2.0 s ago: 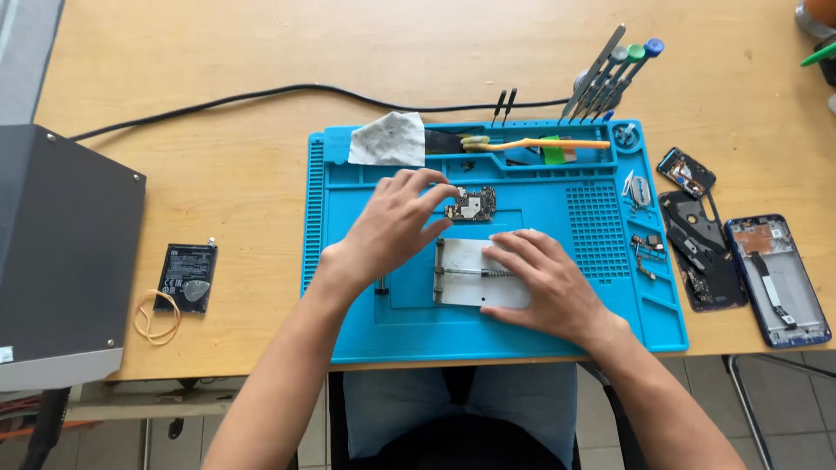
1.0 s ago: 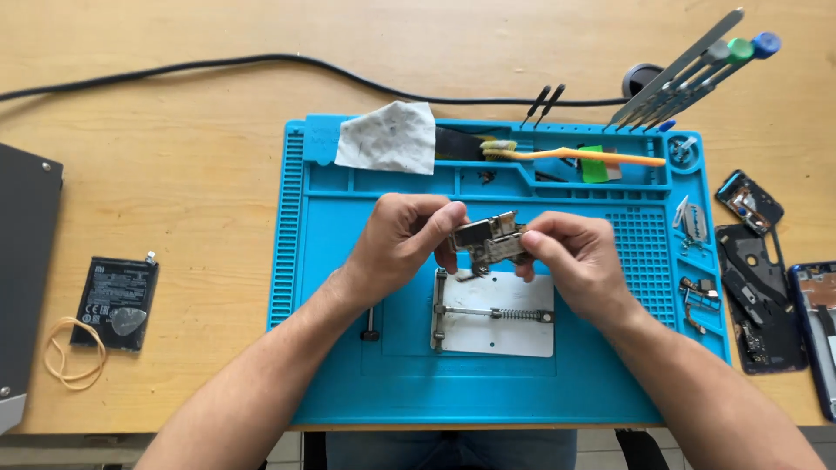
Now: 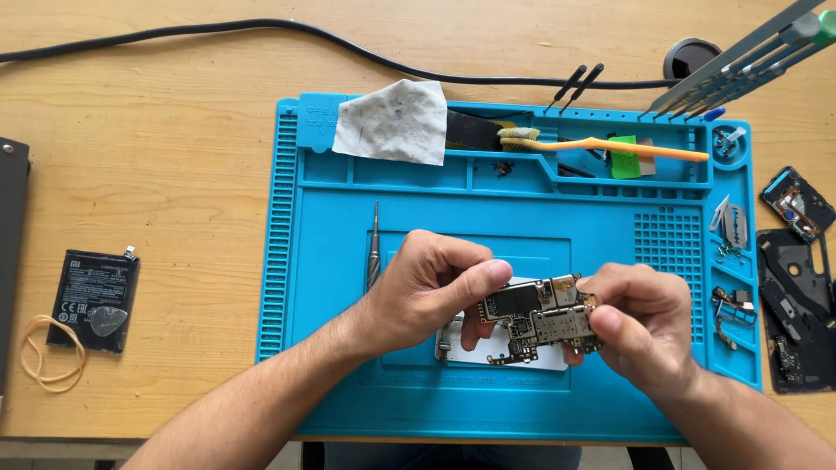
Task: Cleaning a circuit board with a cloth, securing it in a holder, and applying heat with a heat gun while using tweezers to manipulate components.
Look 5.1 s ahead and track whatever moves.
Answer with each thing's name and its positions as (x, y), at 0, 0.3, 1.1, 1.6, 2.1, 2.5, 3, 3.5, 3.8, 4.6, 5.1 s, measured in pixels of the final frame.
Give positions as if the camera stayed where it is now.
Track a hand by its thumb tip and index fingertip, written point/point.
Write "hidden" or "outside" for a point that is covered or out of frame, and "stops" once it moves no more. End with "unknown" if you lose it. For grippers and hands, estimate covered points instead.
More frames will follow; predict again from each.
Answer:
phone circuit board: (539, 317) (536, 314) (528, 349) (563, 389) (555, 381) (528, 347) (528, 345) (539, 323) (527, 248) (514, 291) (491, 299)
left hand: (503, 274)/(493, 318) (503, 272)/(491, 317) (511, 286)/(481, 335) (530, 328)/(494, 372) (528, 318)/(499, 359) (508, 289)/(471, 331) (510, 289)/(475, 335) (515, 303)/(482, 332) (502, 257)/(491, 282) (495, 249)/(486, 278) (446, 294)/(454, 275)
right hand: (597, 313)/(577, 319) (594, 310)/(574, 313) (568, 420)/(549, 310) (618, 414)/(566, 342) (613, 438)/(567, 338) (542, 391)/(561, 317) (554, 389)/(558, 309) (564, 349)/(567, 290) (550, 311)/(558, 226) (515, 309)/(523, 255) (492, 314)/(490, 271)

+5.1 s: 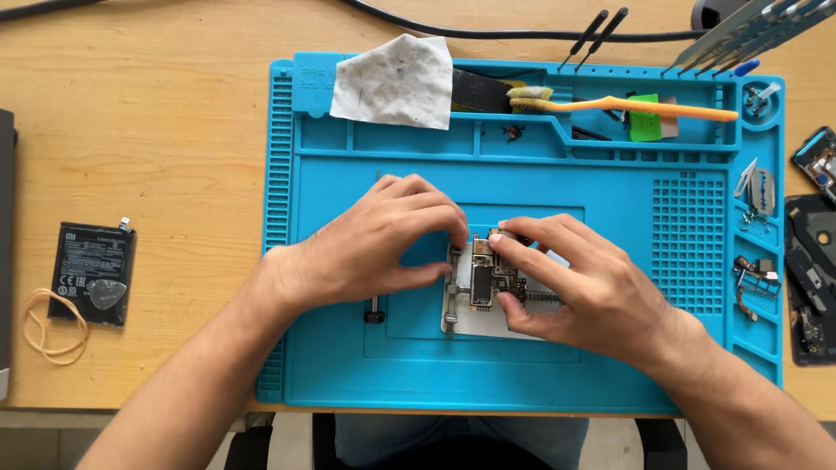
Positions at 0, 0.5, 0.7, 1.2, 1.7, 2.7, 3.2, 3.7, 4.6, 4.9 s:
phone circuit board: (496, 272) (482, 263) (480, 263) (478, 263) (498, 263) (486, 277) (479, 284) stops
left hand: (450, 268)/(457, 248) (451, 262)/(448, 253) (454, 263)/(446, 254) (442, 255)/(444, 233) (455, 279)/(462, 251) (451, 281)/(441, 271) (447, 268)/(437, 267) (450, 290)/(447, 270) (461, 323)/(473, 265) (462, 319)/(479, 263)
right hand: (497, 288)/(495, 242) (485, 280)/(481, 233) (485, 280)/(479, 233) (483, 280)/(477, 233) (500, 282)/(499, 231) (489, 292)/(487, 250) (481, 298)/(477, 256) (480, 297)/(476, 256) (476, 299)/(490, 263) (479, 307)/(488, 255)

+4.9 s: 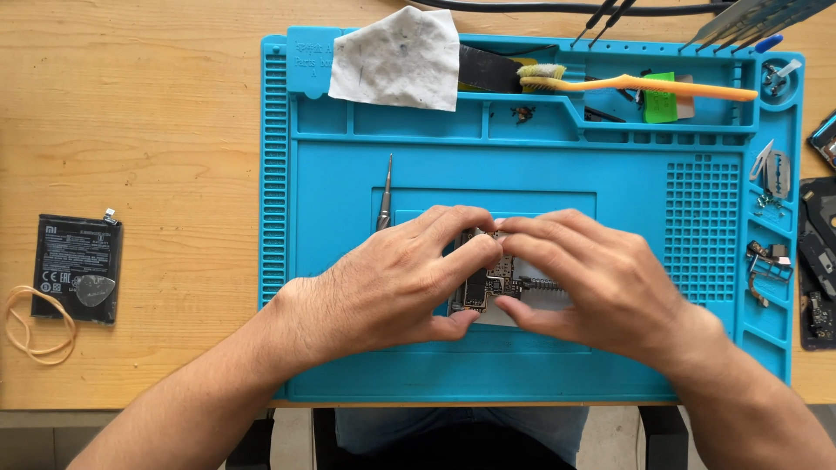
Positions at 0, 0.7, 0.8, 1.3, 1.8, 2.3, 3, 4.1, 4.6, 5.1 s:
phone circuit board: (489, 272) (495, 266) (498, 266) (506, 259) (538, 330) (525, 374) (660, 362) stops
left hand: (471, 308)/(491, 250) (469, 314)/(483, 255) (469, 313)/(483, 255) (478, 318)/(525, 270) (487, 313)/(530, 281) (489, 313)/(531, 282) (466, 308)/(513, 220) (560, 260)/(551, 254) (561, 252)/(546, 244) (563, 251)/(541, 251)
right hand: (490, 295)/(501, 241) (531, 295)/(533, 278) (530, 294)/(534, 280) (526, 291)/(539, 278) (533, 292)/(547, 256) (574, 301)/(577, 287) (569, 290)/(570, 275) (569, 269)/(562, 251) (569, 263)/(561, 247) (569, 258)/(558, 244)

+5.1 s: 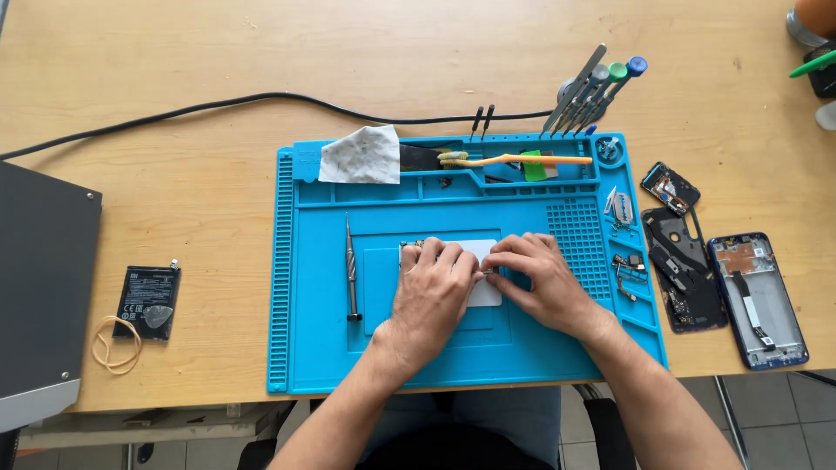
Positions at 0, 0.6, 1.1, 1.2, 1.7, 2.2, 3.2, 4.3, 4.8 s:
white cleaning cloth: (362, 157) (362, 157) (362, 157) (388, 157) (479, 269) (489, 281) (489, 280) (473, 358) (470, 361)
left hand: (482, 272)/(469, 273) (489, 274)/(470, 271) (459, 239)/(452, 243) (391, 161)/(392, 160) (479, 236)/(488, 234) (479, 272)/(469, 271) (489, 275)/(478, 269) (461, 359)/(446, 342) (439, 362)/(457, 326)
right hand: (489, 277)/(480, 268) (489, 277)/(481, 268) (488, 277)/(481, 269) (487, 278)/(481, 271) (491, 279)/(495, 273) (494, 280)/(485, 266) (519, 247)/(506, 232) (524, 366)/(510, 339) (499, 374)/(515, 320)

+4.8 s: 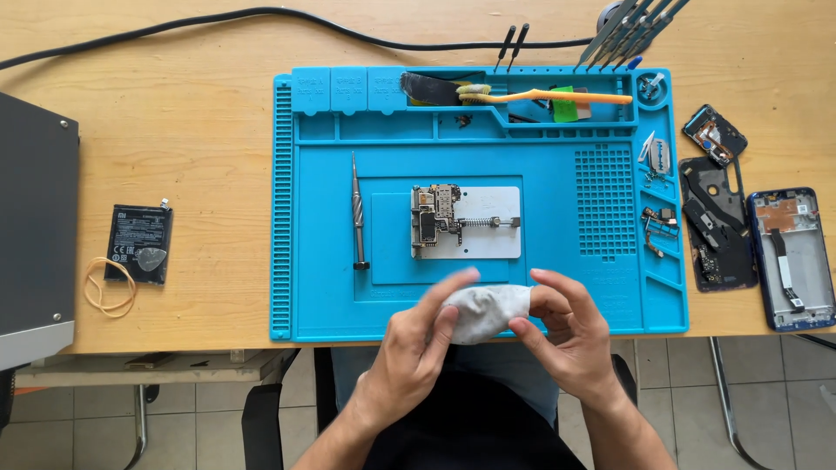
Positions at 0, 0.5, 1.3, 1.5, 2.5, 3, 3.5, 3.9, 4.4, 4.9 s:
white cleaning cloth: (486, 312) (505, 308) (509, 296) (502, 308) (499, 213) (498, 216) stops
left hand: (455, 312)/(474, 275) (476, 308)/(464, 313) (533, 367)/(517, 357) (507, 320)/(493, 282) (363, 270)/(357, 254) (369, 269)/(364, 256) (369, 273)/(368, 260) (357, 273)/(364, 266) stops
right hand: (514, 326)/(535, 271) (520, 340)/(532, 282) (530, 286)/(512, 274) (523, 298)/(500, 286) (526, 224)/(490, 214) (524, 219)/(503, 210) (514, 229)/(507, 218) (524, 221)/(520, 231) (516, 227)/(494, 214) (519, 220)/(505, 210)

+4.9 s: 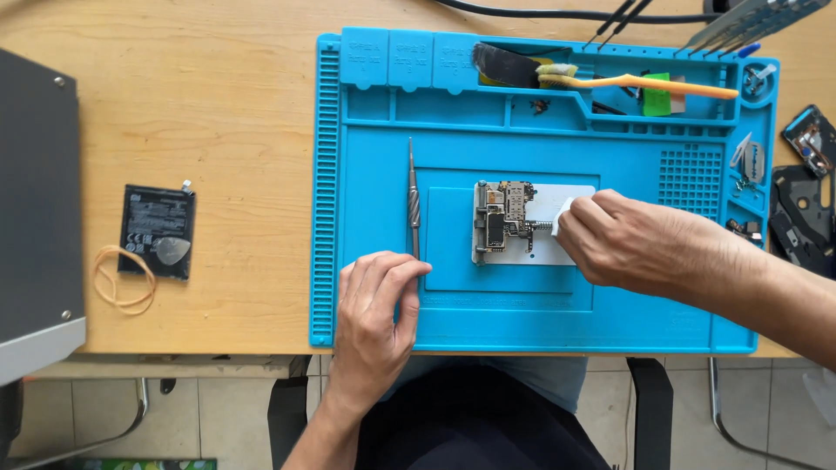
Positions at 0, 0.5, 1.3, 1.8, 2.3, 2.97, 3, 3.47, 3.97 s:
white cleaning cloth: (562, 219) (560, 226) (610, 159) (601, 172) stops
left hand: (417, 278)/(427, 268) (398, 288)/(424, 276) (406, 276)/(416, 264) (403, 272)/(416, 254) (410, 274)/(420, 257) (168, 353)/(133, 342) (89, 382)/(28, 382) outside outside
right hand: (588, 223)/(574, 211) (594, 226)/(590, 231) (603, 204)/(605, 169) (553, 234)/(551, 228) (555, 237)/(551, 229) (583, 219)/(611, 187) (585, 220)/(618, 184) (615, 212)/(626, 181) (601, 218)/(598, 201)

